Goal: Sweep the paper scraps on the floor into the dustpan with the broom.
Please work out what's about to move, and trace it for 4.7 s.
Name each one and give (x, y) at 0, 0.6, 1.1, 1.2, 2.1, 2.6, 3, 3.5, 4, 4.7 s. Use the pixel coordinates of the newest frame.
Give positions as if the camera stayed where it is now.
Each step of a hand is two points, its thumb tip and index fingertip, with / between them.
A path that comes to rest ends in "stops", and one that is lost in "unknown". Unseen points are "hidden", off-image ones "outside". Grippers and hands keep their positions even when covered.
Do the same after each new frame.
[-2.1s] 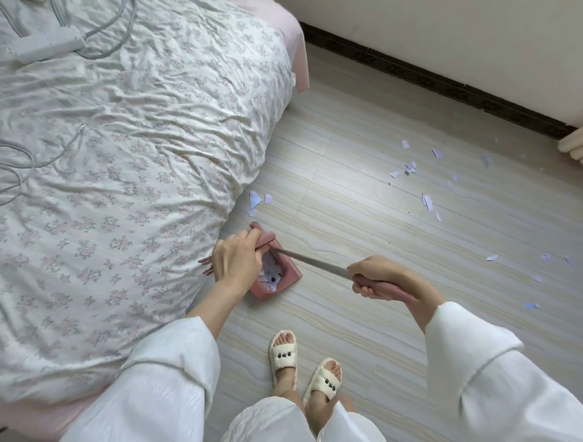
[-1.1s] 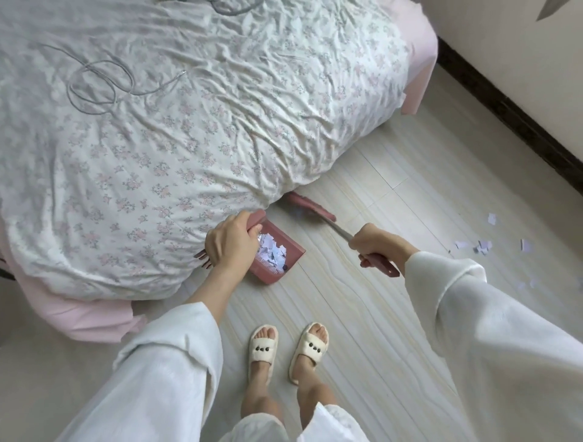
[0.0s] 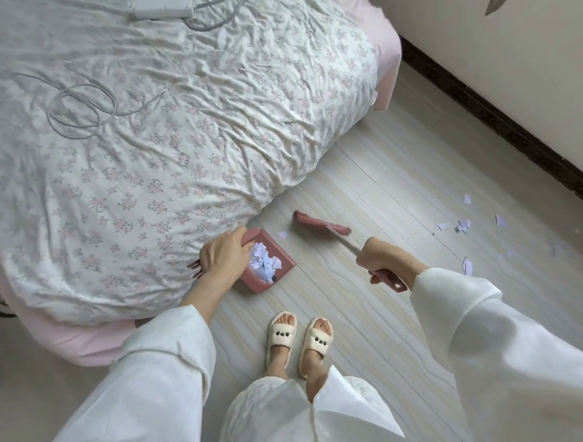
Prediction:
pink broom with metal shaft: (347, 244) (333, 251) (331, 281) (340, 279) outside outside outside outside outside outside
pink long-handled dustpan: (265, 262) (266, 266) (269, 279) (273, 280) (580, 408) outside outside outside outside outside
pile of pale purple paper scraps: (264, 262) (264, 266) (266, 280) (271, 282) (575, 407) outside outside outside outside outside
left hand: (249, 237)/(243, 233) (250, 240)/(243, 237) (272, 251)/(265, 246) (280, 246)/(270, 243) outside outside outside outside outside outside
right hand: (371, 256)/(366, 260) (360, 257)/(351, 257) (359, 288)/(355, 295) (364, 290)/(361, 297) outside outside outside outside outside outside

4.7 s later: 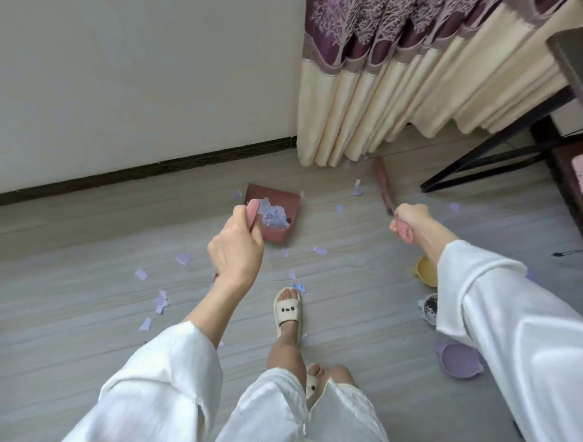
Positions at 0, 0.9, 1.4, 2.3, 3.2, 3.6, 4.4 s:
pink broom with metal shaft: (392, 206) (371, 269) (353, 303) outside outside outside outside
pink long-handled dustpan: (271, 213) (282, 232) (232, 326) outside outside outside outside
pile of pale purple paper scraps: (272, 214) (281, 232) (231, 327) outside outside outside outside
left hand: (253, 213)/(244, 218) (256, 231)/(244, 239) (199, 337)/(189, 345) outside outside outside outside
right hand: (404, 213)/(400, 216) (394, 285)/(397, 294) (374, 318)/(377, 330) outside outside outside (29, 373)/(2, 385)

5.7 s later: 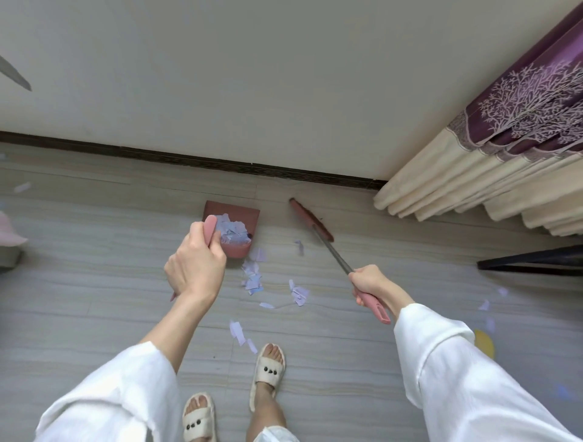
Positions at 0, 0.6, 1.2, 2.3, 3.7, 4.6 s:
pink broom with metal shaft: (338, 257) (245, 374) (243, 401) outside (111, 397) (89, 344)
pink long-handled dustpan: (230, 229) (126, 316) (70, 389) (9, 394) (46, 334) outside
pile of pale purple paper scraps: (231, 231) (125, 316) (68, 390) (4, 391) (48, 335) outside
left hand: (213, 230)/(202, 234) (96, 316)/(88, 312) (30, 388)/(33, 376) outside (44, 294)/(29, 297) outside
right hand: (355, 279)/(347, 282) (260, 420)/(262, 419) outside outside (117, 432)/outside (107, 373)/(94, 382)

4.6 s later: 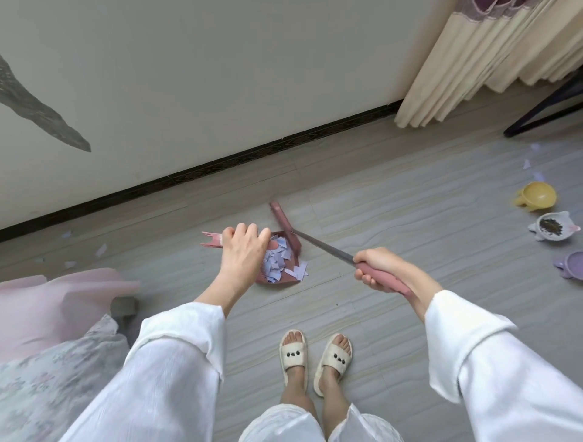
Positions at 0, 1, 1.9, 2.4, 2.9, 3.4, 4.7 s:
pink broom with metal shaft: (330, 250) (348, 289) outside outside outside outside outside
pink long-handled dustpan: (277, 259) (277, 266) (497, 260) outside outside outside outside
pile of pale purple paper scraps: (277, 261) (277, 271) (504, 261) outside outside outside outside
left hand: (260, 243)/(256, 252) (245, 270)/(254, 262) (569, 209)/(542, 207) outside outside outside outside
right hand: (355, 261)/(354, 266) (367, 305)/(366, 313) outside outside outside outside outside

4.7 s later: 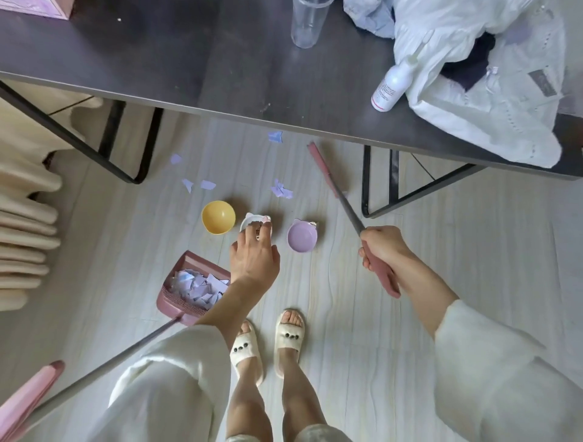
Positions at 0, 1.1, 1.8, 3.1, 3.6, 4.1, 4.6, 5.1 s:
pink broom with metal shaft: (352, 215) (352, 231) (369, 236) (267, 222) (213, 211) (219, 194) (191, 176) (186, 200)
pink long-handled dustpan: (194, 289) (194, 289) (194, 289) (162, 317) (161, 315) (116, 260) (100, 258) (112, 255)
pile of pale purple paper scraps: (199, 288) (199, 288) (199, 288) (161, 317) (161, 316) (118, 260) (101, 264) (115, 262)
left hand: (271, 243)/(264, 216) (255, 264)/(247, 243) (265, 264)/(257, 245) (56, 366)/(75, 351) (20, 342)/(36, 319) outside (1, 263)/outside (9, 251)/outside
right hand: (369, 240)/(358, 241) (366, 258)/(357, 256) (380, 260)/(372, 262) (282, 242)/(274, 246) (240, 224)/(235, 226) (237, 212)/(228, 216) (215, 195)/(205, 198) (212, 217)/(200, 220)

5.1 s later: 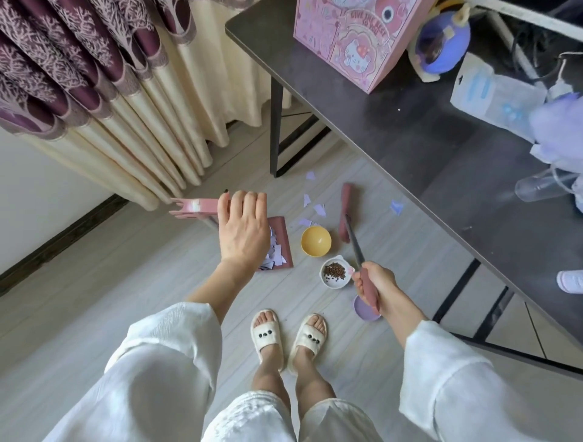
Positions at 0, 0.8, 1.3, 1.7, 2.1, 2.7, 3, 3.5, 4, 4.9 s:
pink broom with metal shaft: (356, 248) (395, 240) (361, 237) (339, 220) (327, 235) (363, 235) (360, 235) (370, 221) (339, 211) (296, 223)
pink long-handled dustpan: (273, 244) (281, 252) (281, 261) (278, 262) (275, 251) (278, 255) (279, 251) (280, 248) (273, 251) (226, 256)
pile of pale purple paper scraps: (273, 252) (279, 259) (278, 265) (277, 265) (276, 266) (276, 261) (278, 254) (280, 251) (272, 253) (227, 256)
left hand: (250, 218)/(254, 198) (260, 212)/(267, 195) (259, 220)/(265, 203) (255, 221)/(261, 205) (253, 229)/(258, 216) (257, 234)/(261, 216) (257, 232)/(259, 215) (259, 227)/(262, 210) (244, 233)/(258, 204) (179, 222)/(173, 229)
right hand: (364, 271)/(359, 271) (379, 257)/(378, 259) (367, 260)/(360, 262) (345, 235)/(344, 239) (348, 254)/(343, 255) (373, 250)/(370, 246) (373, 253)/(377, 244) (382, 241)/(381, 239) (353, 219)/(355, 221) (322, 233)/(320, 239)

